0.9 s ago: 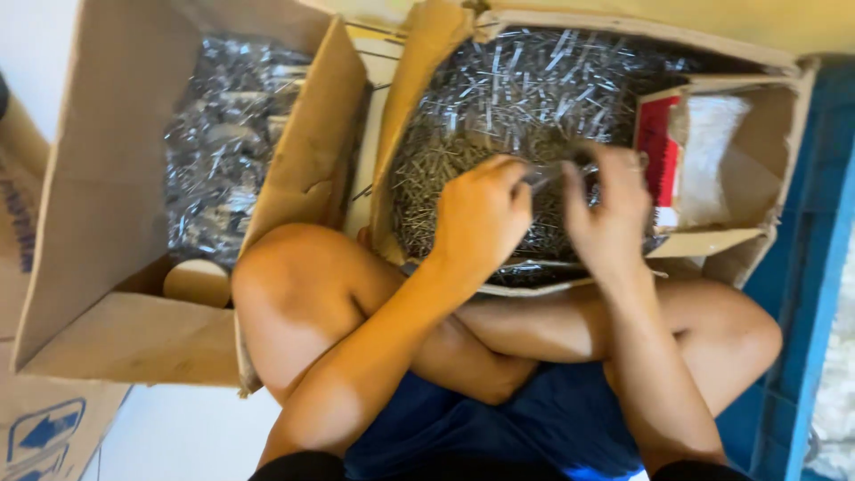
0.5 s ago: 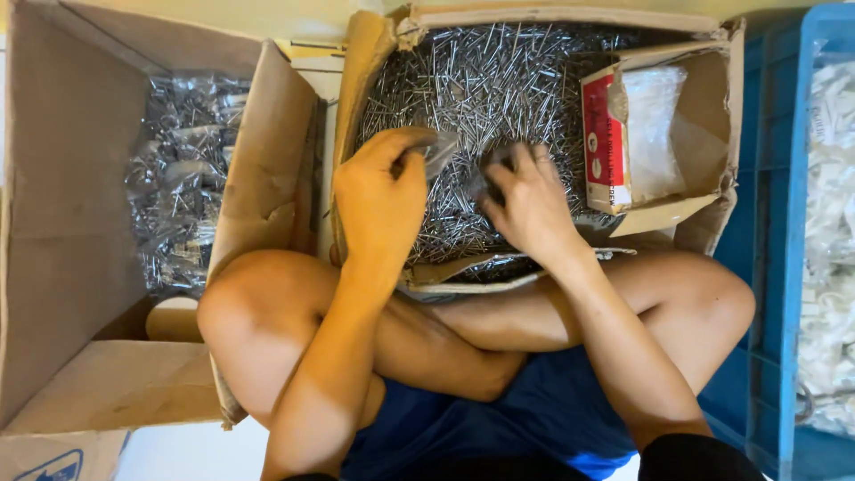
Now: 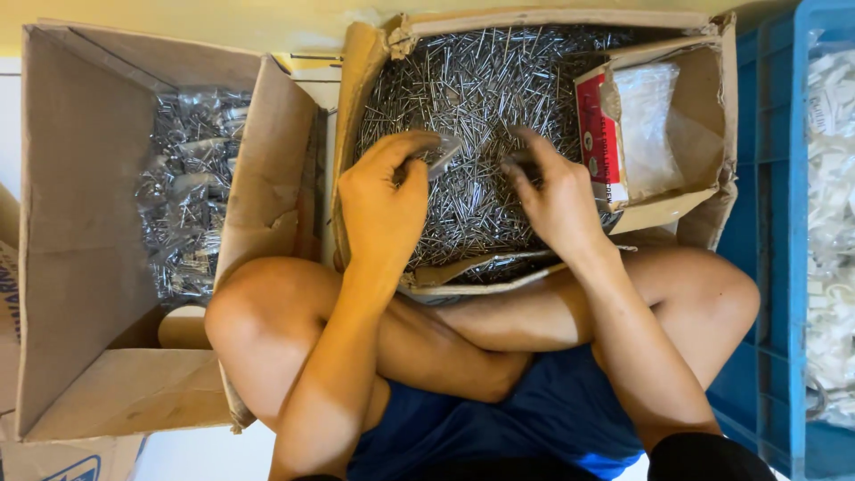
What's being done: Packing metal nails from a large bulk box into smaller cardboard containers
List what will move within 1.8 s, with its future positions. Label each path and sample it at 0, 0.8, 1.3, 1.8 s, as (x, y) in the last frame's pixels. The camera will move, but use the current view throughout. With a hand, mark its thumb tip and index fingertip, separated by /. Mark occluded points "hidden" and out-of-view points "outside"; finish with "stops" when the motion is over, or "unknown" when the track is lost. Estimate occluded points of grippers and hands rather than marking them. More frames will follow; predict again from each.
small clear plastic bag: (441, 154) (472, 183) (475, 175) (474, 172)
small bunch of metal nails: (517, 162) (487, 181) hidden hidden
left hand: (415, 158)/(435, 137) (472, 185)/(492, 161) (468, 187)/(484, 159) (454, 180)/(472, 148)
right hand: (507, 169)/(504, 133) (492, 185)/(485, 176) (497, 179)/(492, 162) (495, 211)/(505, 171)

